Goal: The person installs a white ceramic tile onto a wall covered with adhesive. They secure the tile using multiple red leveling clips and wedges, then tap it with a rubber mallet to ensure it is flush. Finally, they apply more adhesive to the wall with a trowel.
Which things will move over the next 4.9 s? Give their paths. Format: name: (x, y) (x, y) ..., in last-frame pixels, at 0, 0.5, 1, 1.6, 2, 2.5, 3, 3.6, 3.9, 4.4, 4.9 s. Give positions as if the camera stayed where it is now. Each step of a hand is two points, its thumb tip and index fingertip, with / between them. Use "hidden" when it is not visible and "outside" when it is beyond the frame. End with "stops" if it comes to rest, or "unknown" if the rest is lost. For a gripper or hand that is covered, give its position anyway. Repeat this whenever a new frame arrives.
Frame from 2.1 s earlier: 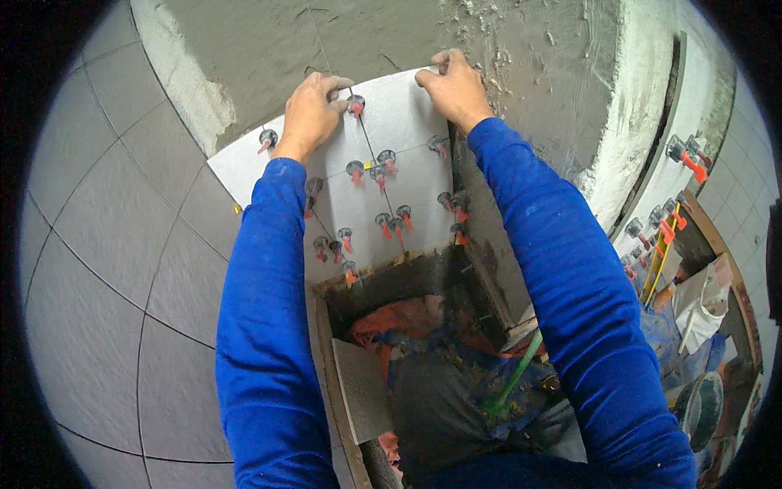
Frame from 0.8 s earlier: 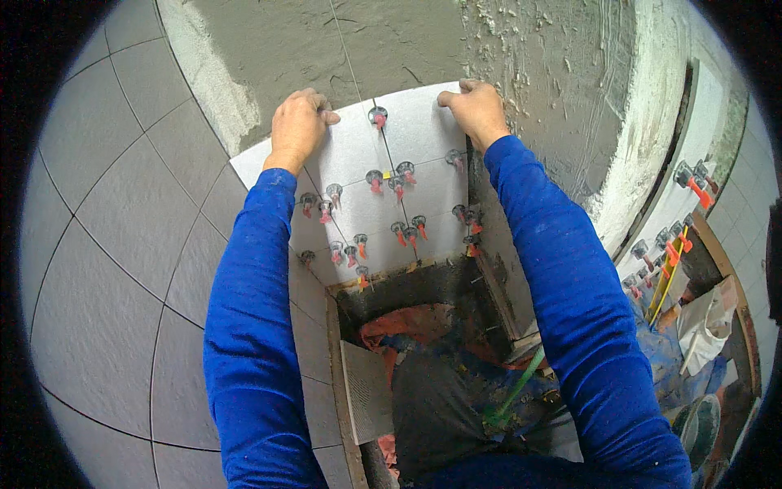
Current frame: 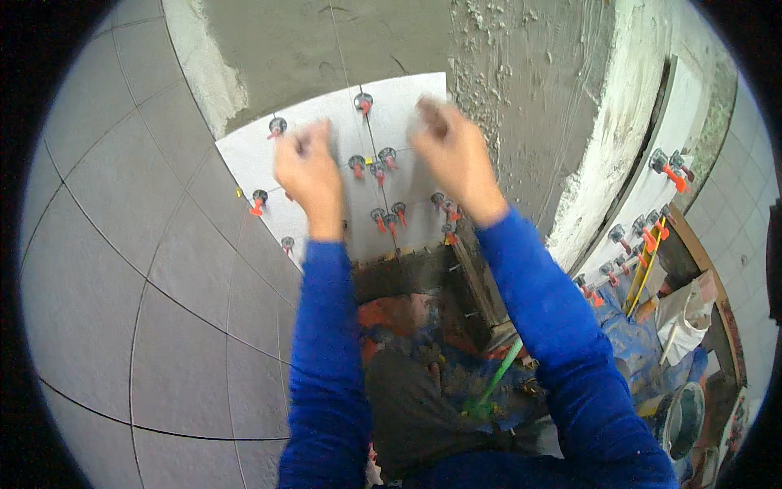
left hand: (330, 129)/(320, 133) (494, 257)/(469, 232) (519, 277)/(493, 226) (485, 273)/(479, 272) (473, 268)/(464, 269) (444, 173)/(420, 137) (423, 124)/(414, 95) (382, 82)/(377, 78) (465, 132)/(442, 116) (483, 208)/(481, 188) (477, 227)/(468, 196)
right hand: (419, 141)/(428, 114) (561, 264)/(572, 261) (539, 271)/(561, 265) (541, 270)/(561, 267) (536, 272)/(557, 267) (535, 272)/(556, 268) (530, 273)/(551, 267) (534, 268)/(553, 263) (548, 288)/(556, 274) outside outside

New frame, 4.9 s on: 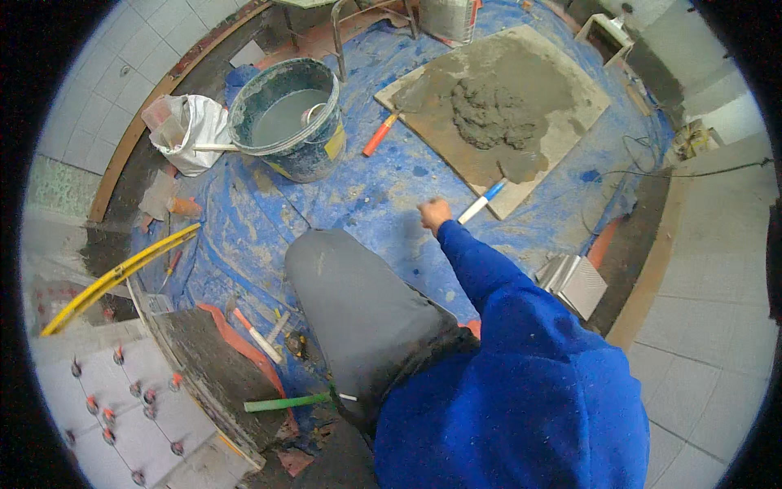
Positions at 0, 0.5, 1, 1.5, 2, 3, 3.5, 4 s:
orange-handled trowel: (395, 116) (397, 114) (411, 104) (350, 131) (209, 293) (191, 409) outside outside
blue-and-white-handled trowel: (497, 187) (497, 187) (497, 187) (500, 185) (509, 171) (402, 124) (242, 384) (228, 425)
left hand: outside (217, 484)/(211, 483) (247, 279)/(241, 269) (286, 207)/(300, 213) (217, 350)/(222, 356) (255, 359)/(264, 339) outside/(309, 482) outside
right hand: (417, 204)/(421, 204) (365, 143)/(377, 137) (392, 133)/(400, 129) (475, 191)/(495, 200) (497, 182)/(502, 185) (400, 150)/(412, 127) (292, 377)/(276, 351) (282, 406)/(253, 397)

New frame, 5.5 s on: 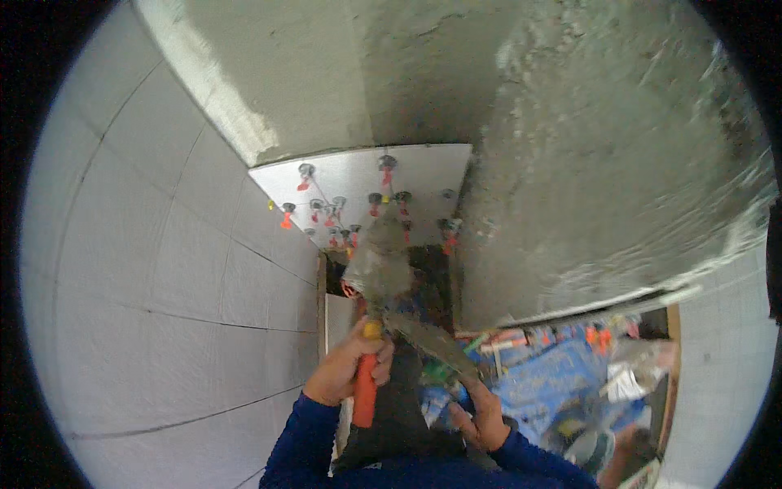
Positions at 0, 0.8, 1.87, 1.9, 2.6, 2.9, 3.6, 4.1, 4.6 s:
orange-handled trowel: (375, 311) (285, 271) (299, 309) (297, 308) (279, 295) (284, 299) (286, 297) (284, 290) (258, 285)
blue-and-white-handled trowel: (452, 358) (451, 313) (489, 210) (484, 211) (459, 184) (431, 113) (449, 107) (425, 128) (441, 103)
left hand: (380, 343)/(387, 329) (284, 330)/(306, 306) (293, 382)/(307, 360) (290, 378)/(304, 358) (280, 347)/(296, 327) (284, 350)/(302, 326) (287, 351)/(305, 324) (284, 347)/(300, 321) (260, 335)/(273, 314)
right hand: (451, 406)/(460, 377) (441, 398)/(472, 352) (483, 292)/(516, 243) (480, 288)/(511, 241) (477, 195)/(488, 190) (460, 109)/(467, 112) (478, 103)/(485, 103) (447, 131)/(458, 134) (466, 97)/(471, 91)

